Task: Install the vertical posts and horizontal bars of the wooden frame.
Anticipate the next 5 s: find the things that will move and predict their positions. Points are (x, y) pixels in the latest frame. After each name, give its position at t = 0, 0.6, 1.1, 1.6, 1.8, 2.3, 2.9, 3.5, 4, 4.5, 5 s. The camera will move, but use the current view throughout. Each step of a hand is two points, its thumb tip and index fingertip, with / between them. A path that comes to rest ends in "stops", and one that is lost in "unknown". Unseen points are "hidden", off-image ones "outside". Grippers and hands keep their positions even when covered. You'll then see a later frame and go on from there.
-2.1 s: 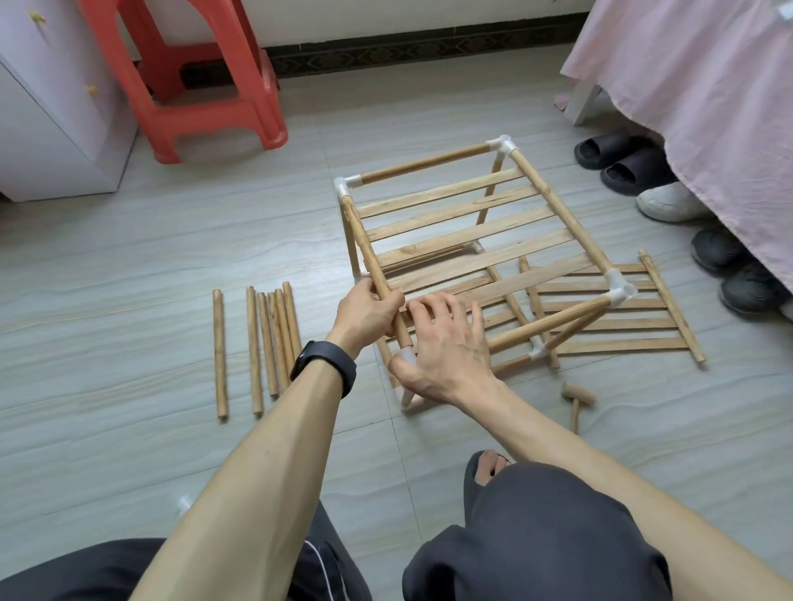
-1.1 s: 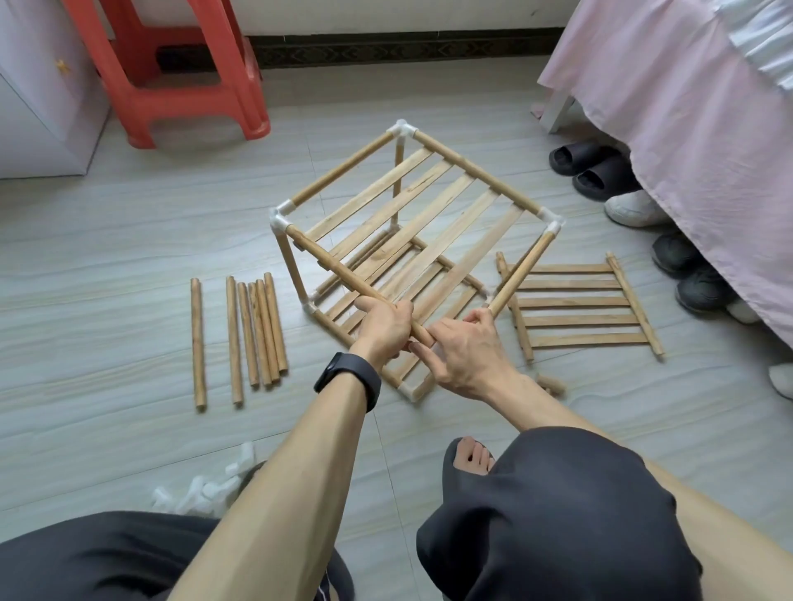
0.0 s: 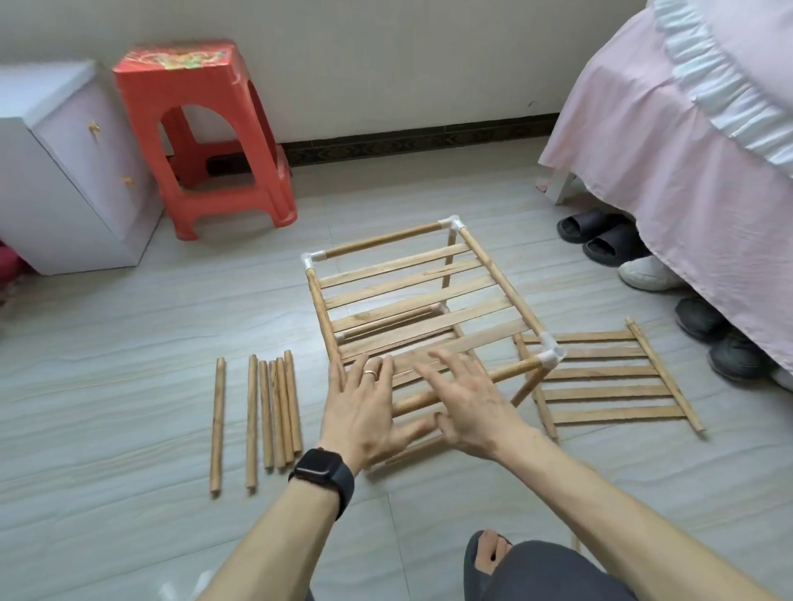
wooden slatted rack frame: (421, 322) (411, 325) (411, 323) (415, 328) (407, 353) (403, 331) (404, 335) (403, 317) (407, 325) (414, 333) (414, 331)
left hand: (434, 414)/(389, 355) (364, 392)/(359, 365) (350, 398)/(347, 379) (374, 403)/(356, 373) (380, 407)/(333, 403) (345, 345)/(330, 323) (358, 346)/(338, 314) (415, 362)/(401, 360) (375, 405)/(386, 347) (378, 401)/(374, 372) (370, 394)/(371, 371)
right hand: (438, 412)/(415, 359) (485, 393)/(472, 345) (487, 375)/(474, 354) (491, 395)/(476, 365) (488, 433)/(473, 392) (396, 408)/(426, 375) (481, 365)/(511, 344) (432, 392)/(423, 391) (448, 407)/(427, 377) (473, 403)/(468, 363) (472, 396)/(465, 363)

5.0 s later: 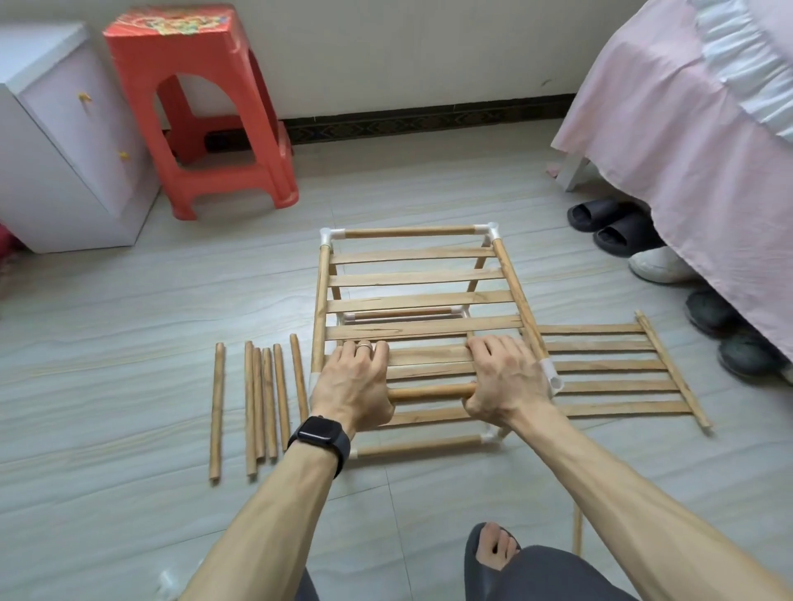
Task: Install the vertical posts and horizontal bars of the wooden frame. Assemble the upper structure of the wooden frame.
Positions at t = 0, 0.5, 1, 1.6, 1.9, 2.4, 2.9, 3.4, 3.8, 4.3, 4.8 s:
wooden slatted rack frame: (421, 322) (418, 320) (420, 315) (436, 337) (433, 336) (436, 354) (437, 349) (436, 351) (433, 337) (431, 329) (439, 328)
left hand: (374, 386)/(376, 362) (371, 390)/(363, 367) (371, 381)/(364, 359) (421, 334)/(415, 330) (364, 340)/(349, 344) (387, 321)/(341, 296) (385, 322)/(333, 296) (371, 367)/(318, 326) (372, 354)/(317, 317) (369, 349)/(326, 309) (246, 382)/(238, 381)
right hand: (480, 391)/(473, 356) (501, 390)/(492, 362) (498, 385)/(490, 357) (539, 342)/(577, 314) (467, 347)/(547, 323) (482, 328)/(557, 301) (481, 326)/(550, 288) (493, 390)/(559, 333) (490, 369)/(548, 314) (485, 333)/(513, 307) (291, 324)/(305, 290)

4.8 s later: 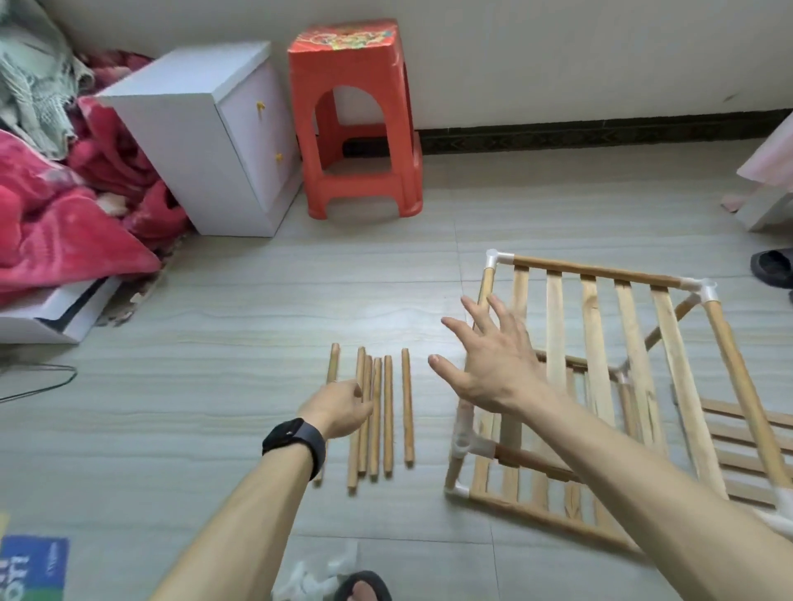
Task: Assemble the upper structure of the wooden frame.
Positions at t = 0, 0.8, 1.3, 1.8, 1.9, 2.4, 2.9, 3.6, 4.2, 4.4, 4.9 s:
short wooden rod: (408, 406) (405, 382) (538, 330) (581, 431) (578, 431) (492, 401) (490, 400) (521, 470) stops
short wooden rod: (388, 415) (388, 415) (388, 415) (388, 415) (388, 415) (388, 415) (388, 415) (388, 415) (389, 393) (410, 401) (418, 320)
left hand: (369, 399)/(358, 394) (402, 429)/(400, 441) (443, 406)/(445, 399) (475, 469)/(462, 443) (482, 455)/(473, 451) (473, 453)/(468, 456) (476, 457)/(468, 457) (406, 434)/(404, 419) (383, 431)/(390, 411) (392, 438)/(390, 428) (413, 359)/(419, 340)
right hand: (434, 355)/(446, 317) (444, 374)/(451, 353) (486, 312)/(481, 356) (544, 399)/(543, 426) (535, 408)/(535, 423) (455, 393)/(487, 421) (458, 385)/(485, 415) (478, 356)/(471, 344) (446, 352)/(441, 322) (449, 355)/(442, 324) (450, 349)/(464, 343)

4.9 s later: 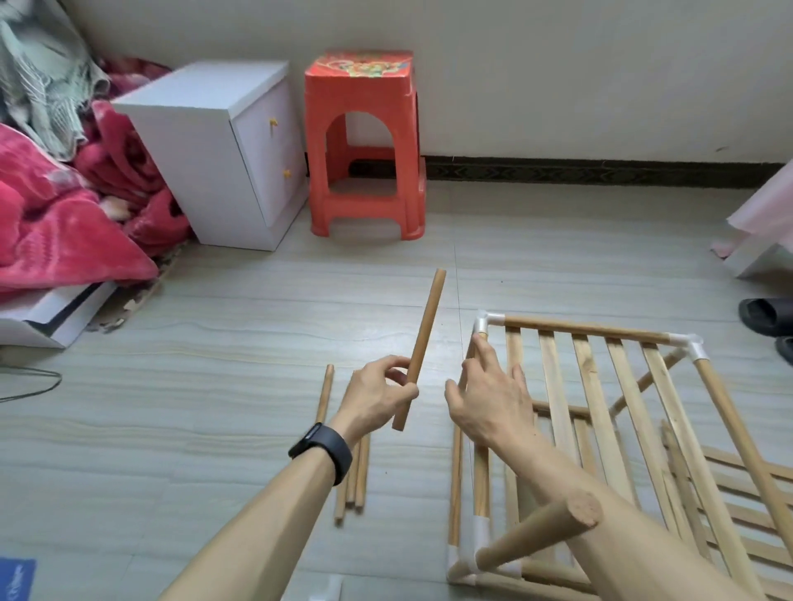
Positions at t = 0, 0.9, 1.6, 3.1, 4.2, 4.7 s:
wooden slatted rack frame: (592, 446) (597, 454) (588, 472) (599, 483) stops
short wooden rod: (420, 349) (656, 271) (567, 264) (503, 271) (527, 253) (527, 253)
short wooden rod: (362, 471) (362, 471) (362, 471) (362, 471) (369, 425) (385, 348)
left hand: (413, 388)/(420, 368) (503, 335)/(475, 326) (474, 373)/(465, 336) (452, 398)/(436, 405) (358, 481)/(362, 488) (370, 398)/(360, 401)
right hand: (450, 380)/(463, 374) (562, 278)/(545, 300) (510, 283)/(504, 312) (494, 317)/(494, 322) (447, 410)/(445, 405) (437, 409)/(443, 368)

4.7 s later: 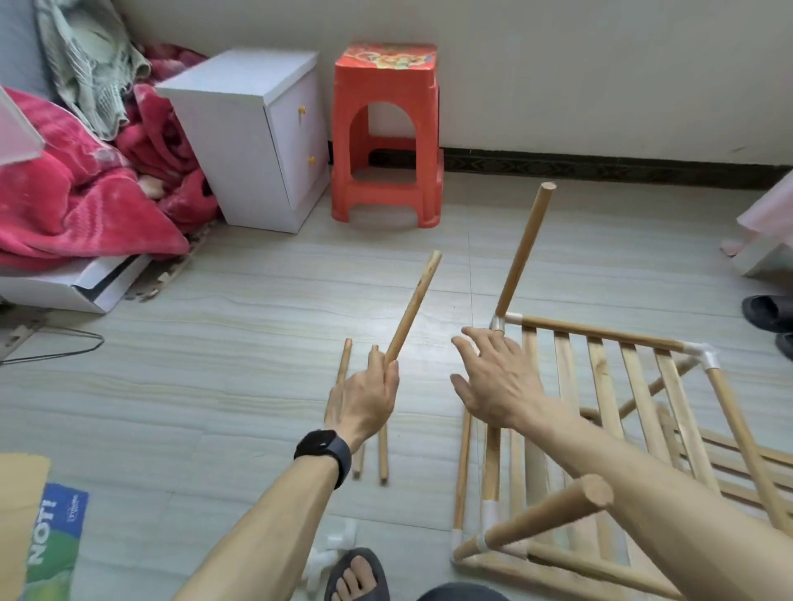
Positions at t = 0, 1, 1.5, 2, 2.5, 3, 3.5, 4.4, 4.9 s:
short wooden rod: (410, 312) outside outside outside outside outside outside stops
short wooden rod: (383, 446) (383, 446) (383, 446) (383, 446) (383, 446) (383, 446) (383, 446) (383, 409) (403, 361)
left hand: (393, 360)/(383, 363) outside (657, 545)/(721, 507) (645, 507)/(693, 478) (664, 515)/(709, 487) (667, 490)/(682, 450) (567, 271)/(554, 266) (395, 455)/(396, 453) (397, 397)/(393, 381)
right hand: (452, 372)/(458, 338) outside outside outside outside outside (611, 365)/(616, 347) (474, 355)/(469, 349) (471, 365)/(472, 360)

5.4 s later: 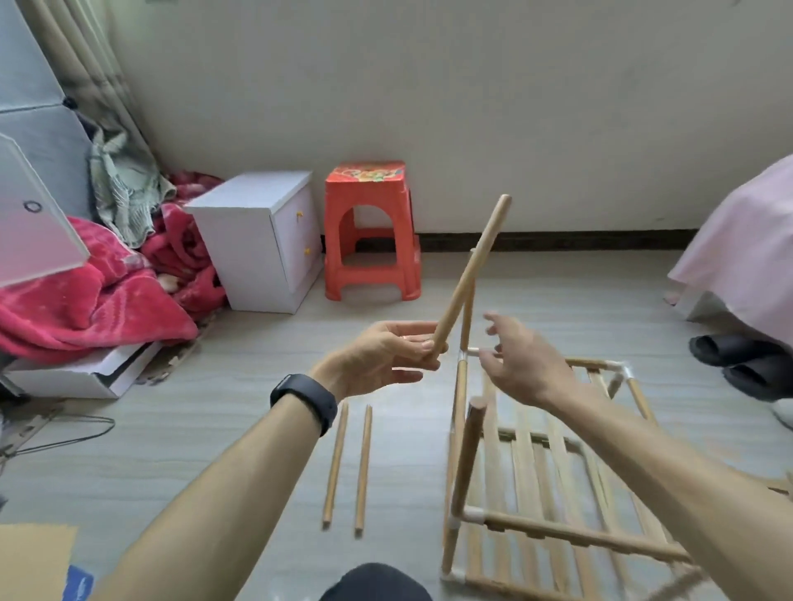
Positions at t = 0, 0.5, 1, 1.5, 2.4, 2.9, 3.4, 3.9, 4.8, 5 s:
short wooden rod: (471, 275) (763, 263) outside (782, 355) (692, 326) (693, 325) (694, 327) (687, 322) (676, 315) (678, 318)
left hand: (434, 350)/(446, 330) (623, 334)/(638, 318) (655, 354)/(658, 373) (612, 409)/(593, 380) (595, 423)/(594, 391) stops
right hand: (479, 349)/(484, 316) (754, 233)/(735, 265) outside (787, 337)/(776, 344) (686, 309)/(690, 326) (691, 305)/(692, 324) (684, 309)/(691, 328) (676, 305)/(682, 317) (662, 292)/(685, 302) (666, 288)/(679, 302)

